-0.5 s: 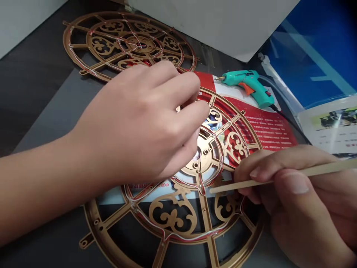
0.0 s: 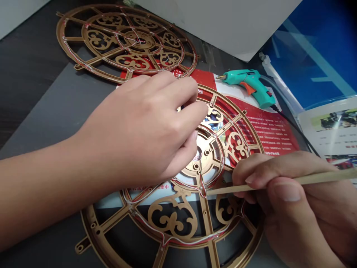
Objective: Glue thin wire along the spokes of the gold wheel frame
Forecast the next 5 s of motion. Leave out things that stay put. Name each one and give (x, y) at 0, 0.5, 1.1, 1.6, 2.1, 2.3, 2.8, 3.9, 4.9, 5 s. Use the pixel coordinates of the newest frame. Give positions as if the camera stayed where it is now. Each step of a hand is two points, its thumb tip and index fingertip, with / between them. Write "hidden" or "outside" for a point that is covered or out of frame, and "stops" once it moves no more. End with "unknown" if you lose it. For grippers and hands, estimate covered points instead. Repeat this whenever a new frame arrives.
thin wooden stick: hidden (283, 184) (276, 185) (286, 184) (287, 187) (283, 188) (284, 194) (290, 203) (294, 204) (293, 204)
left hand: (192, 131)/(189, 127) (192, 133)/(187, 128) (186, 171)/(195, 196) (189, 173)/(199, 202) (201, 173)/(202, 196) (199, 173)/(201, 195) (198, 188)/(206, 195) (203, 177)/(205, 195) (207, 177)/(207, 199) (207, 178)/(205, 200)

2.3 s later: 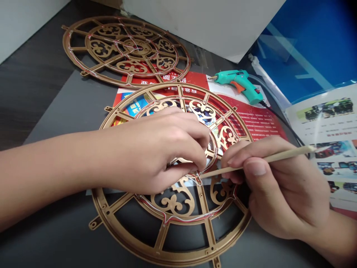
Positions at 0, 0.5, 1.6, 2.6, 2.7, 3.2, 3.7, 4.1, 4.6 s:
thin wooden stick: (257, 162) (257, 166) (258, 170) (259, 170) (259, 170) (259, 169) (260, 170) (260, 170) (258, 161)
left hand: (194, 161)/(196, 180) (193, 174)/(201, 180) (197, 164)/(199, 180) (200, 163)/(202, 183) (200, 164)/(200, 184) (200, 163)/(196, 181) (198, 168)/(195, 185) (196, 164)/(195, 186) (198, 166)/(199, 187)
right hand: (233, 166)/(230, 168) (233, 172)/(228, 172) (234, 177)/(229, 181) (237, 173)/(233, 184) (237, 174)/(232, 186) (238, 174)/(232, 184) (238, 176)/(231, 184) (238, 175)/(230, 183) (249, 160)/(236, 171)

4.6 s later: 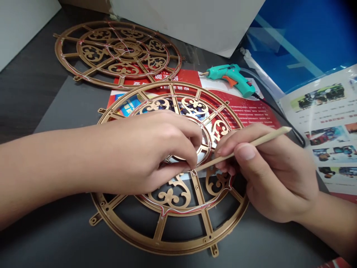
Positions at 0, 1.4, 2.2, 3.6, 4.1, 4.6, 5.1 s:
thin wooden stick: (243, 149) (247, 150) (246, 162) (251, 168) (252, 168) stops
left hand: (191, 160)/(193, 180) (187, 162)/(192, 182) (188, 160)/(188, 180) (197, 153)/(199, 173) (193, 160)/(185, 175) (176, 166)/(177, 183) (179, 163)/(180, 183)
right hand: (235, 149)/(223, 160) (204, 162)/(202, 139) (228, 166)/(217, 177) (224, 169)/(223, 187) (227, 170)/(226, 188) (225, 168)/(220, 182) (223, 172)/(220, 187)

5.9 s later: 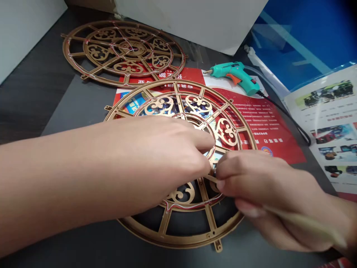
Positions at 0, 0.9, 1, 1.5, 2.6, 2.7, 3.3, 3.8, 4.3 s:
thin wooden stick: (276, 211) (207, 201) (208, 199) (255, 224) (221, 228) (221, 228) (279, 216) (276, 190) (273, 184)
thin red and white wire: (211, 156) (211, 155) (211, 155) (211, 155) (210, 155) (210, 155) (210, 155) (197, 170) (197, 168)
left hand: (173, 169)/(176, 183) (181, 165)/(178, 181) (180, 166)/(179, 180) (178, 172)/(177, 182) (176, 170)/(176, 181) (176, 169)/(175, 182) (184, 164)/(178, 182) (188, 159)/(198, 171) (188, 128)/(200, 141)
right hand: (219, 195)/(222, 203) (206, 254)/(215, 238) (210, 244)/(216, 234) (210, 220)/(212, 212) (203, 234)/(228, 232) (202, 230)/(226, 228) (233, 207)/(234, 224) (229, 186)/(216, 181) (226, 182)/(216, 184)

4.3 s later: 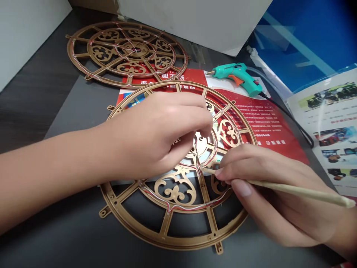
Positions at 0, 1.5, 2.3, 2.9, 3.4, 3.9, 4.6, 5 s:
thin wooden stick: (276, 187) (269, 186) (268, 186) (265, 184) (266, 184) stops
thin red and white wire: (199, 169) (198, 171) (198, 170) (197, 170) (198, 169) (199, 169) (209, 163) (210, 163)
left hand: (191, 130)/(202, 143) (198, 133)/(206, 147) (192, 138)/(198, 149) (192, 147)/(187, 158) (196, 145)/(194, 158) (202, 154)/(194, 166) (192, 163)/(181, 175) (192, 165)/(182, 177)
right hand: (228, 184)/(218, 185) (226, 184)/(216, 189) (225, 185)/(216, 190) (225, 185)/(215, 192) (224, 185)/(217, 193) (224, 186)/(218, 192) (223, 184)/(217, 189) (226, 185)/(221, 193)

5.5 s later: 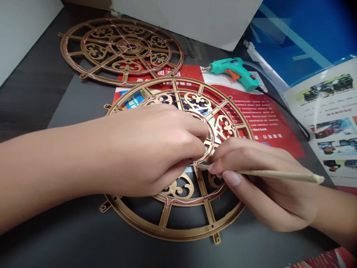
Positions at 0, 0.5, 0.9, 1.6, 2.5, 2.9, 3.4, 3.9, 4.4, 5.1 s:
thin wooden stick: (261, 173) (261, 174) (261, 173) (260, 171) (264, 185) (264, 188) (264, 188) (266, 187) (264, 176) (265, 195)
left hand: (190, 157)/(185, 169) (188, 158)/(184, 170) (189, 160)/(186, 173) (190, 157)/(183, 169) (192, 160)/(184, 176) (199, 155)/(195, 164) (200, 156)/(200, 155) (197, 157)/(200, 162) stops
right hand: (220, 177)/(213, 179) (222, 178)/(214, 180) (220, 178)/(215, 185) (220, 176)/(215, 186) (219, 186)/(208, 185) (219, 186)/(203, 188) (222, 185)/(208, 186) (224, 184)/(209, 185) (226, 178)/(211, 183) (220, 185)/(207, 192)

